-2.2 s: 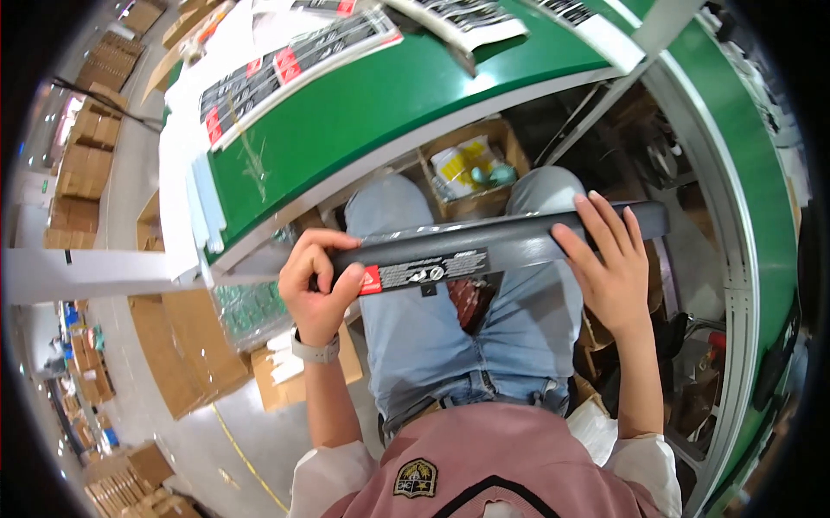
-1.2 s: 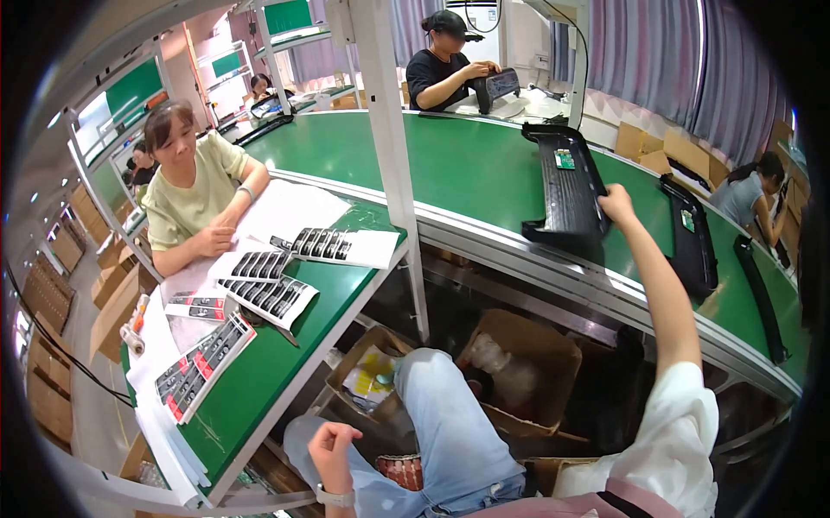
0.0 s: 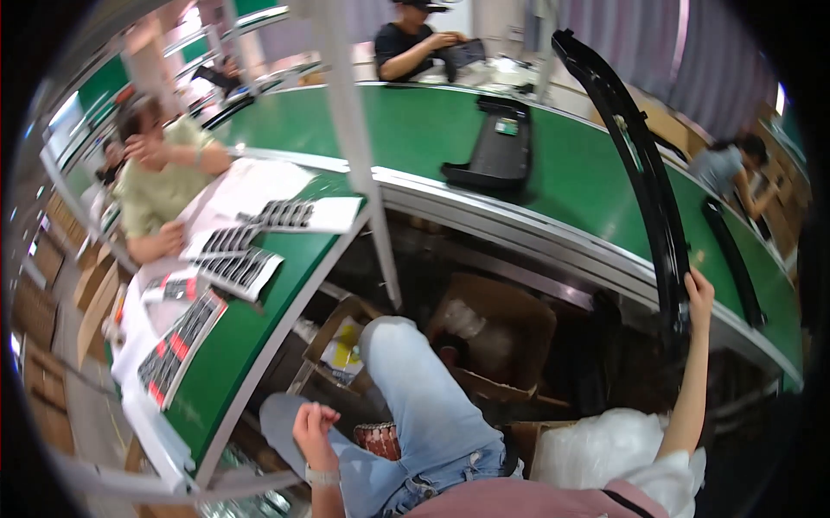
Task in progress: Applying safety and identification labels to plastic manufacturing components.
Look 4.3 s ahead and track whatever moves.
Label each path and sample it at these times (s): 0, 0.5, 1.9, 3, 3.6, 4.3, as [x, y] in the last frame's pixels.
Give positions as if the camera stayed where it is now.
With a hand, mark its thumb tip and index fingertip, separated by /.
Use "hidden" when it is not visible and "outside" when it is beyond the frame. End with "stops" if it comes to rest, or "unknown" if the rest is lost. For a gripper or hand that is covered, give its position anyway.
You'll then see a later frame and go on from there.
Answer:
black plastic panel with circuit board: [645, 181] [369, 435] [334, 443] [331, 427] [308, 452] [320, 464]
red and black warning label: hidden hidden hidden [345, 341] [306, 467] [319, 483]
left hand: [313, 406]/[322, 411] [286, 487]/[297, 488] [209, 306]/[211, 302] [284, 458]/[277, 448] [283, 494]/[285, 483] [298, 494]/[293, 504]
right hand: [686, 274]/[684, 265] [440, 344]/[429, 341] [225, 307]/[222, 303] [396, 347]/[392, 342] [333, 440]/[334, 438] [343, 452]/[347, 449]

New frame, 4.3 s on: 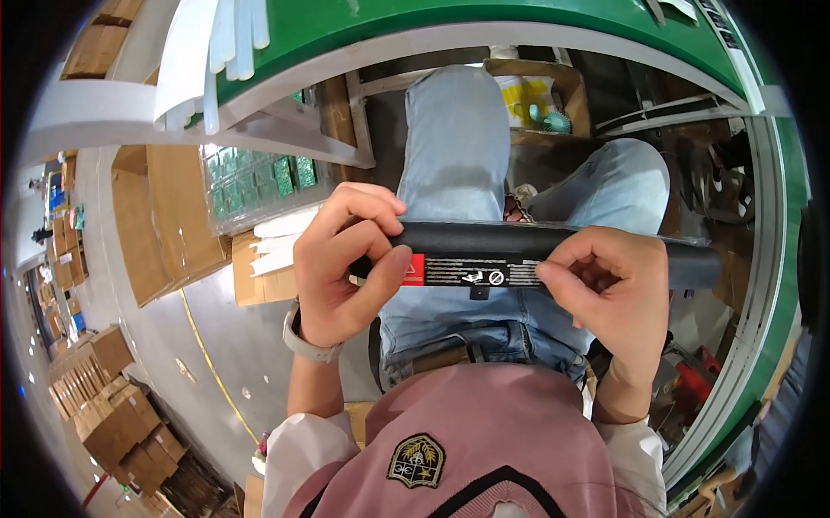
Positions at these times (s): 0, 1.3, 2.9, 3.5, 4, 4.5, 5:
black plastic panel with circuit board: [506, 253] [506, 255] [530, 262] [681, 276] hidden hidden hidden
black plastic panel with circuit board: hidden hidden hidden [756, 431] [756, 431] [757, 407] hidden
red and black warning label: [467, 272] [467, 276] [466, 277] [613, 148] hidden hidden hidden
left hand: [404, 254]/[380, 265] [407, 259]/[357, 269] [390, 253]/[348, 269] [382, 198]/[377, 191] outside unknown
right hand: [548, 268]/[560, 272] [542, 273]/[554, 277] [637, 292]/[641, 266] [710, 385]/[722, 373] [772, 342]/[767, 340] [731, 418]/[729, 429] [728, 409]/[729, 420]

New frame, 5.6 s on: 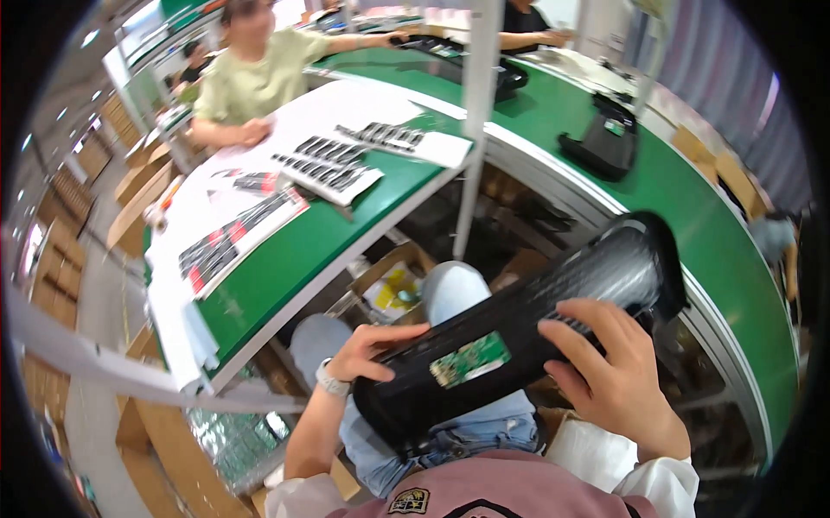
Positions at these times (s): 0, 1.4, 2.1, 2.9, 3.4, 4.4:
black plastic panel with circuit board: [519, 334] [404, 387] [404, 387] [404, 387] [408, 371] [373, 385]
red and black warning label: hidden hidden [274, 219] [314, 246] [321, 299] [342, 397]
left hand: [390, 383]/[421, 327] [288, 220]/[279, 205] [287, 221]/[275, 205] [273, 239]/[248, 221] [335, 398]/[329, 391] [313, 411]/[299, 414]
right hand: [557, 363]/[551, 321] [310, 210]/[302, 194] [294, 209]/[294, 203] [370, 247]/[370, 239] [473, 302]/[472, 290] [381, 382]/[386, 376]

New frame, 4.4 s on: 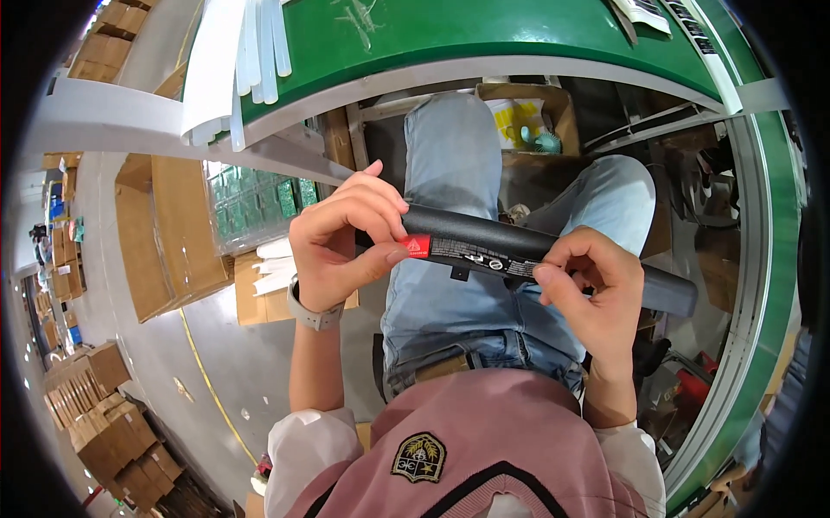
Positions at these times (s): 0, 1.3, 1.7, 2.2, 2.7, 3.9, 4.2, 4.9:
black plastic panel with circuit board: [499, 246] [481, 251] [484, 251] [489, 253] [481, 250] [518, 244] [520, 245] [586, 260]
red and black warning label: [469, 255] [449, 259] [453, 258] [449, 261] [452, 260] hidden hidden hidden
left hand: [408, 249]/[382, 244] [398, 233]/[352, 226] [398, 238]/[366, 237] [396, 235]/[358, 226] [394, 233]/[356, 227] [370, 193]/[367, 193] [383, 180]/[366, 164] [699, 50]/[710, 42]
right hand: [536, 269]/[550, 267] [519, 266]/[534, 268] [520, 267]/[534, 268] [512, 268]/[528, 274] [541, 274]/[572, 261] [652, 255]/[657, 242] [716, 102]/[717, 92] [696, 51]/[696, 53]

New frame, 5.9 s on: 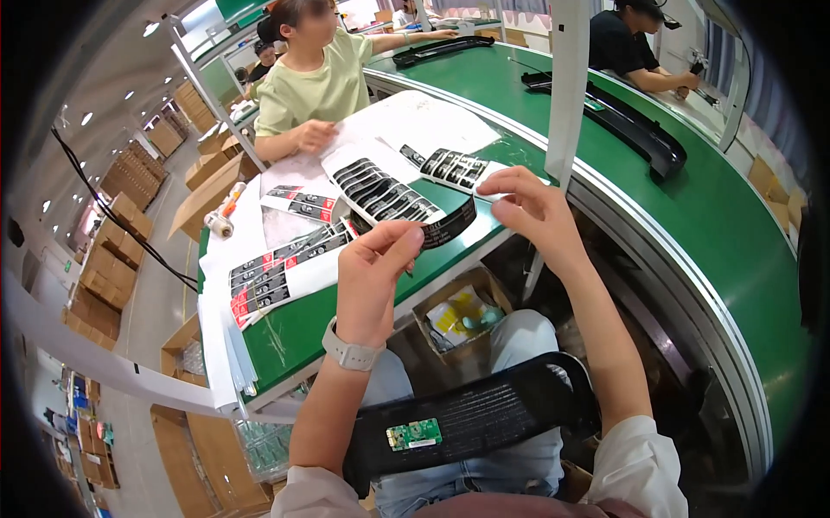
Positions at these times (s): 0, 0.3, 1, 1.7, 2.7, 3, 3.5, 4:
black plastic panel with circuit board: [464, 421] [464, 421] [464, 421] [447, 402] [455, 420] stops
red and black warning label: hidden hidden hidden [331, 438] [344, 444] [345, 444] [350, 444] [356, 444]
black identification label: [449, 225] [451, 258] [465, 284] [523, 344] [487, 418] [487, 421] [490, 422] [487, 428]
left hand: [417, 232]/[423, 225] [417, 266]/[425, 259] [426, 306]/[421, 283] [425, 413]/[431, 384] [459, 426]/[446, 428] [462, 424]/[449, 430] [461, 426]/[450, 433] [464, 437]/[438, 425]
right hand: [498, 202]/[487, 192] [486, 247]/[482, 241] [503, 281]/[507, 274] [557, 358]/[555, 352] [523, 413]/[531, 405] [523, 409]/[533, 405] [524, 411]/[533, 406] [525, 416]/[538, 411]

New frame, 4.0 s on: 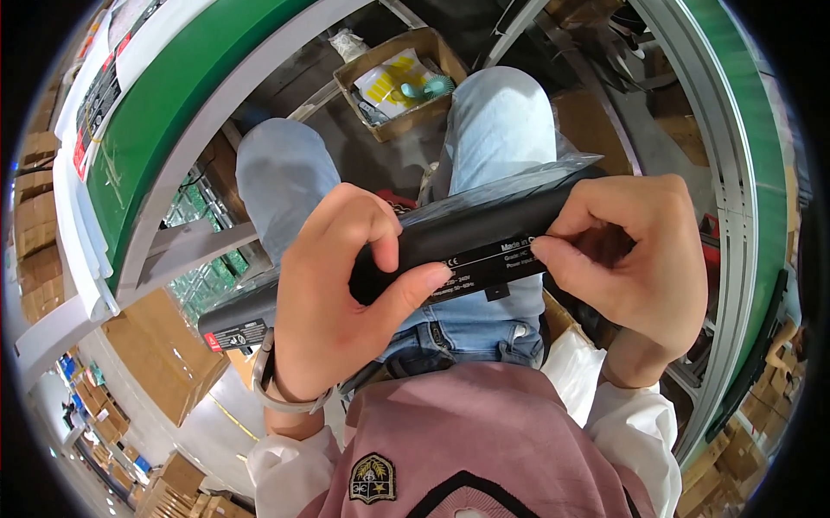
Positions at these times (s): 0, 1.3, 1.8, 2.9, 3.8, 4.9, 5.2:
black plastic panel with circuit board: [421, 253] [440, 250] [409, 243] [785, 166] hidden hidden hidden
black plastic panel with circuit board: hidden hidden hidden [772, 319] [781, 310] [401, 256] [327, 324]
black identification label: [482, 265] [486, 262] [435, 256] hidden hidden hidden hidden
left hand: [436, 279]/[384, 259] [434, 270]/[383, 263] [401, 230]/[367, 245] [506, 349]/[486, 346] [587, 256]/[585, 250] [282, 276]/[288, 248] [225, 257]/[219, 238]
right hand: [553, 249]/[579, 244] [551, 241]/[578, 241] [509, 271]/[484, 233] [768, 193]/[763, 183] [751, 319]/[757, 322] outside outside

